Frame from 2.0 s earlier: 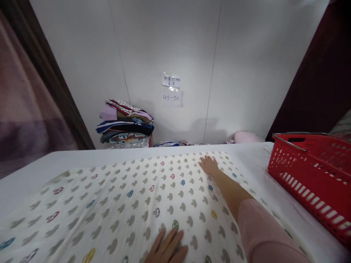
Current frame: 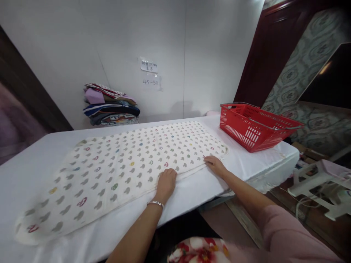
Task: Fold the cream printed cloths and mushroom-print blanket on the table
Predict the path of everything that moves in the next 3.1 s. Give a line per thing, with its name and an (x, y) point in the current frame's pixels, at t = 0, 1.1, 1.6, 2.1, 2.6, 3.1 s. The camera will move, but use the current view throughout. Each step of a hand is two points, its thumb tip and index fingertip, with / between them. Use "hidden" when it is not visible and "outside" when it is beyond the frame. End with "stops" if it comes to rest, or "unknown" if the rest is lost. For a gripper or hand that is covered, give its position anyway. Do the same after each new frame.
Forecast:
left hand: (176, 175)/(176, 177) (179, 179)/(180, 181) (178, 177)/(180, 178) (178, 180)/(179, 182) (176, 173)/(177, 174) (178, 185)/(178, 187)
right hand: (206, 163)/(202, 162) (212, 167)/(207, 166) (210, 163)/(205, 161) (209, 168)/(205, 167) (209, 163)/(204, 160) (210, 169)/(204, 167)

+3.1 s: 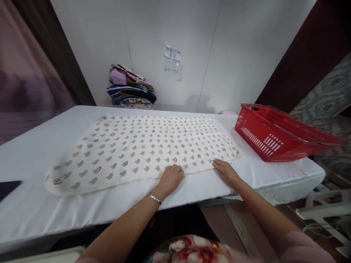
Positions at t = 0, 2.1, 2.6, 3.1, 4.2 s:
cream mushroom-print blanket: (151, 143) (187, 141) (184, 139) (174, 143) (170, 143)
left hand: (182, 175)/(181, 177) (182, 181)/(181, 181) (179, 181)/(178, 182) (147, 181)/(150, 180) (79, 194)/(94, 183)

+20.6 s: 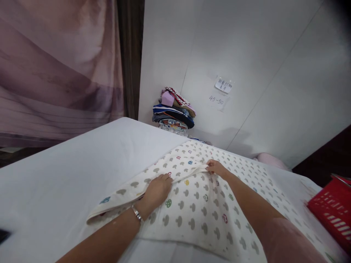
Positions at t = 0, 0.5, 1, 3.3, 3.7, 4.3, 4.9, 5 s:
cream mushroom-print blanket: (207, 186) (209, 186) (208, 186) (207, 178) (207, 178) (229, 198) (217, 193) (218, 192)
left hand: (170, 184)/(171, 186) (170, 183)/(171, 185) (168, 184)/(171, 184) (156, 150)/(154, 144) (149, 174)/(150, 165) (87, 220)/(85, 212) (125, 233)/(126, 217) (150, 244)/(153, 224)

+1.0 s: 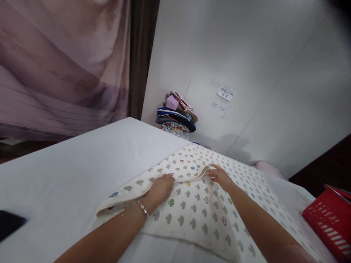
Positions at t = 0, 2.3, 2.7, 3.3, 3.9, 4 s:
cream mushroom-print blanket: (208, 188) (208, 181) (208, 181) (230, 199) (218, 195) (218, 194)
left hand: (171, 184)/(173, 185) (160, 151)/(158, 145) (153, 173)/(153, 165) (97, 211)/(93, 205) (131, 227)/(132, 212) (154, 239)/(156, 221)

